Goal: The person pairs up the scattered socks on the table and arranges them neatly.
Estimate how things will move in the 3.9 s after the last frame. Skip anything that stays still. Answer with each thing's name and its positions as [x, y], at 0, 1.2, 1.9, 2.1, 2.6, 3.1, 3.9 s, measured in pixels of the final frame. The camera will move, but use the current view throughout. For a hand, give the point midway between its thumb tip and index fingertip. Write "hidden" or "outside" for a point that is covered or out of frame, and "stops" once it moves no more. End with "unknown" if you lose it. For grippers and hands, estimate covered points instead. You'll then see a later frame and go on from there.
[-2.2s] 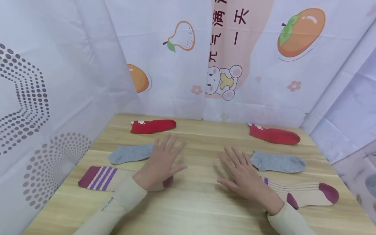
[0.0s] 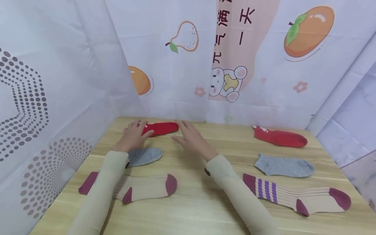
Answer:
red sock with white decoration: [159, 129] [159, 138] [162, 140] [164, 136] [175, 140] [186, 145] [198, 164]
left hand: [147, 129] [140, 137] [140, 134] [142, 132] [155, 134] [164, 138] [173, 156]
right hand: [171, 129] [172, 136] [180, 135] [183, 130] [199, 135] [211, 142] [225, 163]

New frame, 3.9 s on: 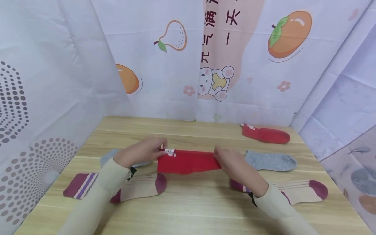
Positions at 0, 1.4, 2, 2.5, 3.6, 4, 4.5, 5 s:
red sock with white decoration: [188, 161] [202, 195] [202, 197] [208, 199] stops
left hand: [163, 155] [175, 188] [177, 188] [181, 175] [213, 145] [226, 133] [246, 129] [247, 132]
right hand: [214, 160] [228, 189] [223, 188] [224, 178] [268, 143] [279, 138] [282, 135] [279, 134]

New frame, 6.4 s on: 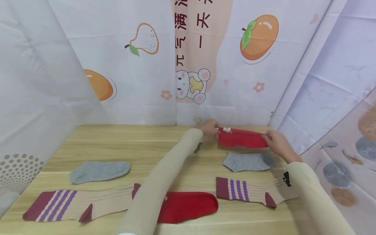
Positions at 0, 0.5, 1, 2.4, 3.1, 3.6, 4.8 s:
red sock with white decoration: [242, 138] [245, 142] [230, 148] [192, 172] [176, 193] [175, 203] [178, 202]
left hand: [220, 134] [218, 136] [200, 144] [160, 170] [142, 188] [144, 198] [172, 230]
right hand: [264, 139] [267, 143] [253, 148] [221, 165] [204, 185] [203, 195] [184, 224]

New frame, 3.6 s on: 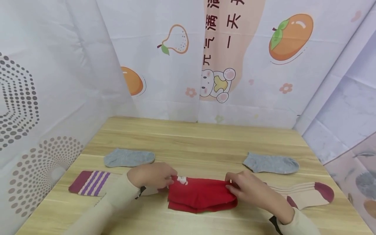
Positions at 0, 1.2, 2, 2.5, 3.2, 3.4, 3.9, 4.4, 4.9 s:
red sock with white decoration: [200, 193] [203, 193] [203, 179] [201, 165] [203, 145] [204, 140] [205, 131] stops
left hand: [171, 187] [195, 218] [196, 199] [196, 181] [200, 157] [201, 151] [203, 139] [204, 138] [196, 166]
right hand: [226, 189] [207, 215] [209, 192] [207, 177] [210, 151] [211, 146] [212, 136] [210, 135] [208, 151]

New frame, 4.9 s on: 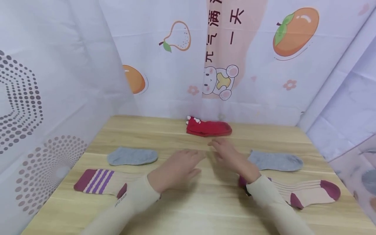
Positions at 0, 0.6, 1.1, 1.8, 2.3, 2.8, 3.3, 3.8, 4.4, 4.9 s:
gray ankle sock: [132, 156] [132, 156] [132, 156] [132, 156] [132, 156] [139, 158] [139, 157] [144, 153] [161, 157] [179, 163]
left hand: [199, 164] [163, 154] [136, 140] [121, 144] [120, 152] [124, 154] [120, 152] [122, 151] [138, 157] [151, 164]
right hand: [211, 149] [189, 151] [161, 148] [147, 149] [150, 163] [159, 163] [162, 156] [171, 148] [190, 154] [207, 163]

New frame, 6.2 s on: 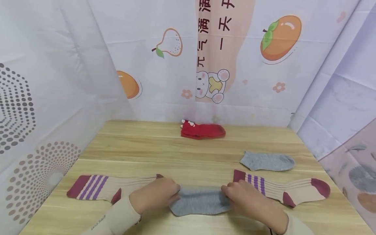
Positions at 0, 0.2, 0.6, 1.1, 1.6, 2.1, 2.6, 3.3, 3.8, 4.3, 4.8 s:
gray ankle sock: [267, 161] [267, 161] [267, 161] [267, 161] [267, 161] [267, 161] [267, 161] [270, 166] [268, 159] [252, 155] [240, 160]
left hand: [174, 200] [176, 203] [177, 203] [182, 191] [208, 174] [229, 162] [246, 156] [248, 160] [246, 154] [229, 151] [215, 157]
right hand: [230, 199] [230, 203] [230, 204] [237, 183] [256, 155] [279, 143] [284, 152] [286, 164] [287, 157] [277, 154] [265, 157]

